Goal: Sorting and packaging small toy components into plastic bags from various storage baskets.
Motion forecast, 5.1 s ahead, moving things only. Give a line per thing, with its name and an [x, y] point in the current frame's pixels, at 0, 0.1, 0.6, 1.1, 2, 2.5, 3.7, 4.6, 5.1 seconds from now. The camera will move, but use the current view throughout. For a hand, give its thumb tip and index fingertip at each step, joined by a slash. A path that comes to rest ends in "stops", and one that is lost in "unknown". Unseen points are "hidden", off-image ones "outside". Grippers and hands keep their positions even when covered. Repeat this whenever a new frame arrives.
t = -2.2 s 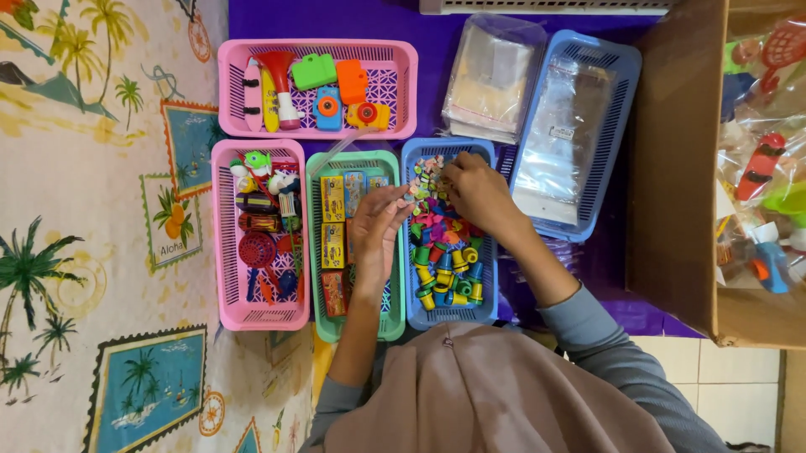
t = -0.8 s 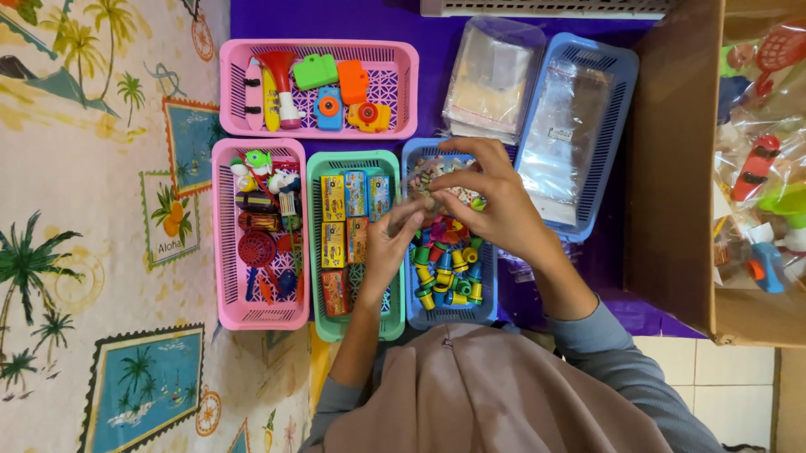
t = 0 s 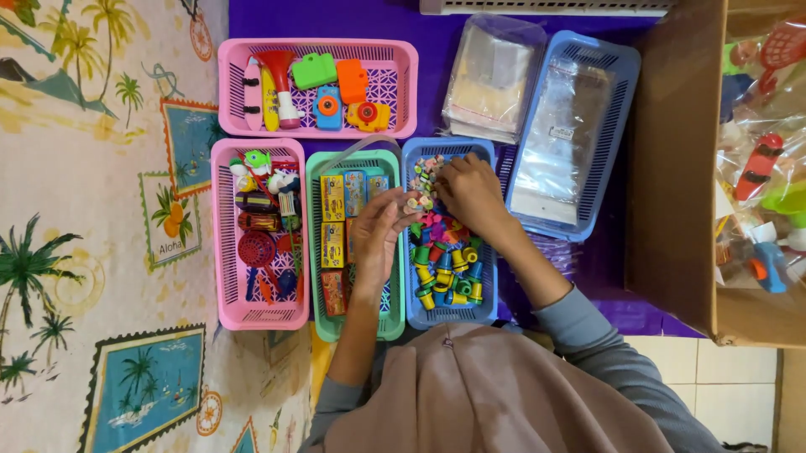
small clear plastic bag: [388, 184] [388, 184] [429, 185] [427, 190] [403, 180] [404, 181] [428, 205] [409, 205] [420, 209]
small pastel bead: hidden hidden [467, 171] [448, 173] hidden hidden hidden hidden hidden
left hand: [393, 205]/[399, 187] [394, 205]/[400, 187] [421, 208]/[423, 191] [433, 213]/[437, 199] [406, 208]/[410, 192] [408, 206]/[411, 190] [428, 216]/[433, 201] [415, 211]/[420, 192] [410, 210]/[418, 195]
right hand: [438, 187]/[442, 179] [439, 187]/[442, 179] [457, 175]/[469, 169] [452, 179]/[452, 176] [455, 195]/[455, 188] [457, 199]/[454, 191] [455, 188]/[445, 178] [440, 216]/[431, 199] [446, 218]/[441, 204]

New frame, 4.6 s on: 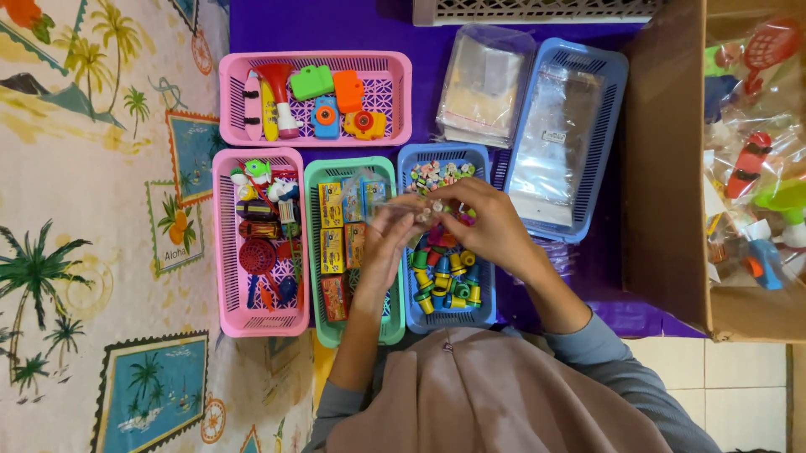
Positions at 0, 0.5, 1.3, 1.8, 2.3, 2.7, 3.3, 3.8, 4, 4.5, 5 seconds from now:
small clear plastic bag: [405, 208] [417, 212] [430, 217] [436, 223] [448, 229] [450, 254] [454, 276] [464, 303] [465, 311] [476, 327] [473, 346]
left hand: [412, 214]/[417, 195] [407, 213]/[415, 199] [417, 214]/[426, 203] [430, 221]/[439, 207] [419, 225]/[425, 207] [451, 245]/[454, 229] [445, 270]/[456, 258] [456, 292]/[470, 283] [455, 301]/[469, 292] [461, 318]/[479, 307] [451, 335]/[463, 321]
right hand: [436, 218]/[427, 201] [442, 219]/[437, 205] [451, 221]/[448, 216] [453, 218]/[449, 213] [485, 207]/[488, 193] [460, 243]/[454, 243] [465, 261]/[459, 260] [472, 284]/[464, 278] [473, 290]/[467, 287] [485, 299]/[480, 298] [508, 285]/[509, 287]

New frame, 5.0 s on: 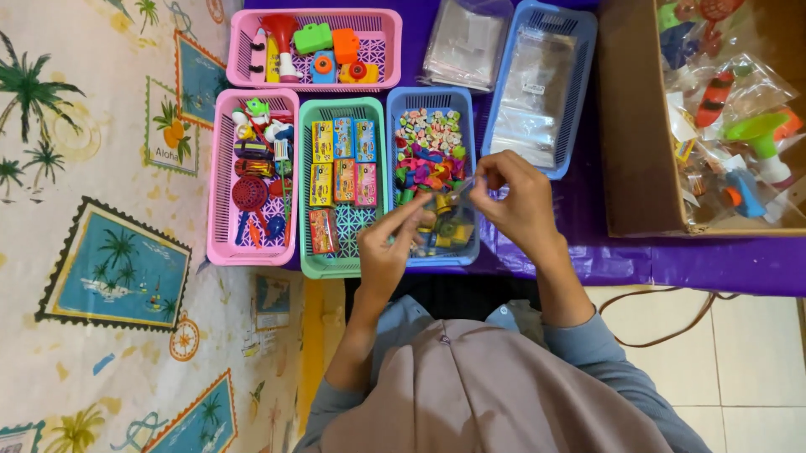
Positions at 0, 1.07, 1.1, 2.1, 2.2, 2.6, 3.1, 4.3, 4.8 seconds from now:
small clear plastic bag: [441, 224] [436, 238] [437, 239] [507, 203] [507, 203] [493, 203] [511, 224] [506, 241] [503, 249]
thin clear adhesive backing strip: [465, 189] [523, 194] [524, 195] [532, 193] [532, 194] [539, 192] hidden hidden hidden
left hand: [419, 215]/[430, 196] [411, 227]/[415, 204] [415, 227]/[418, 204] [486, 182]/[493, 168] [484, 181]/[490, 167] [464, 184]/[470, 170] [484, 202]/[494, 190] [471, 232]/[480, 228] [472, 237]/[483, 243]
right hand: [478, 179]/[477, 176] [540, 191]/[548, 193] [542, 191]/[551, 193] [544, 198]/[546, 196] [543, 198]/[545, 195] [552, 194]/[553, 193] [529, 198]/[524, 175] [538, 230]/[531, 226] [540, 235]/[533, 244]

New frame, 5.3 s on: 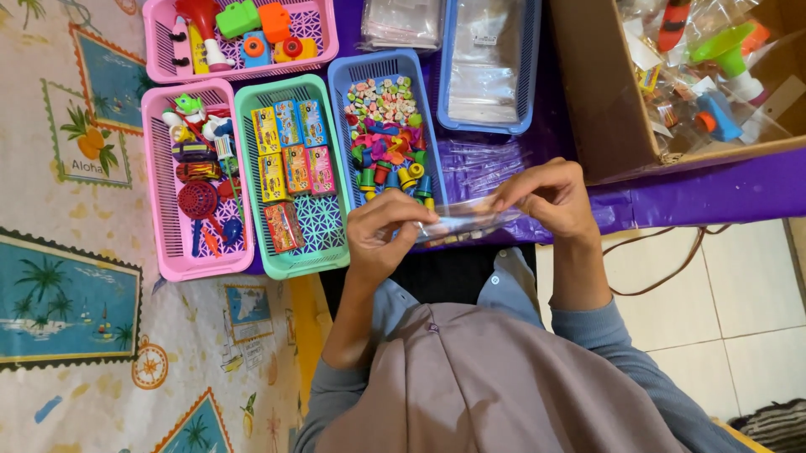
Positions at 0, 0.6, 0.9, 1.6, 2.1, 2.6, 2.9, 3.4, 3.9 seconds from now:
small clear plastic bag: [463, 223] [468, 221] [468, 223] [462, 215] [457, 211] [457, 211] [441, 220] [436, 215] [429, 221]
left hand: [423, 214]/[435, 218] [421, 219]/[438, 229] [420, 221]/[440, 235] [411, 216]/[430, 227] [425, 206]/[428, 205] [430, 205]/[429, 193] [443, 208]/[442, 193] [423, 208]/[423, 204] [434, 216]/[437, 205]
right hand: [510, 201]/[501, 209] [516, 204]/[502, 212] [521, 204]/[505, 213] [495, 206]/[490, 203] [484, 197]/[483, 193] [473, 207]/[469, 171] [451, 211]/[442, 199] [467, 201]/[460, 194] [451, 212]/[446, 213]

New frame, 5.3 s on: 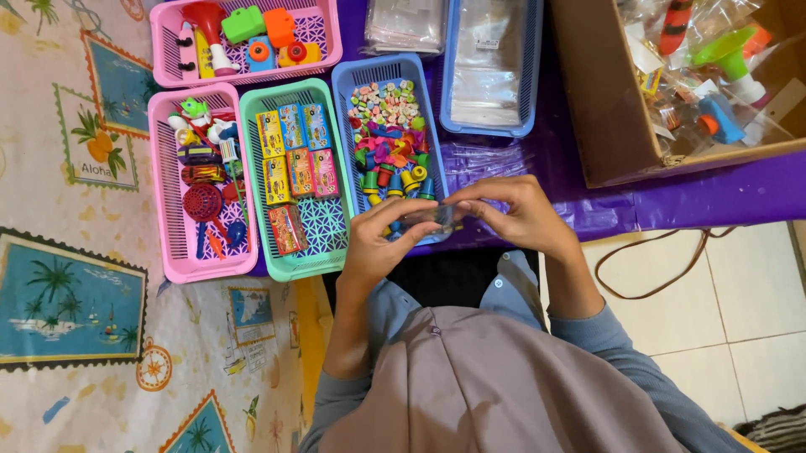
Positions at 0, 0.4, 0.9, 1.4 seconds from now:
left hand: [436, 221]/[438, 204] [419, 205]/[421, 193] [418, 204]/[420, 193] [399, 193]/[405, 185]
right hand: [459, 205]/[445, 205] [449, 210]/[439, 182] [455, 200]/[441, 185] [443, 228]/[425, 188]

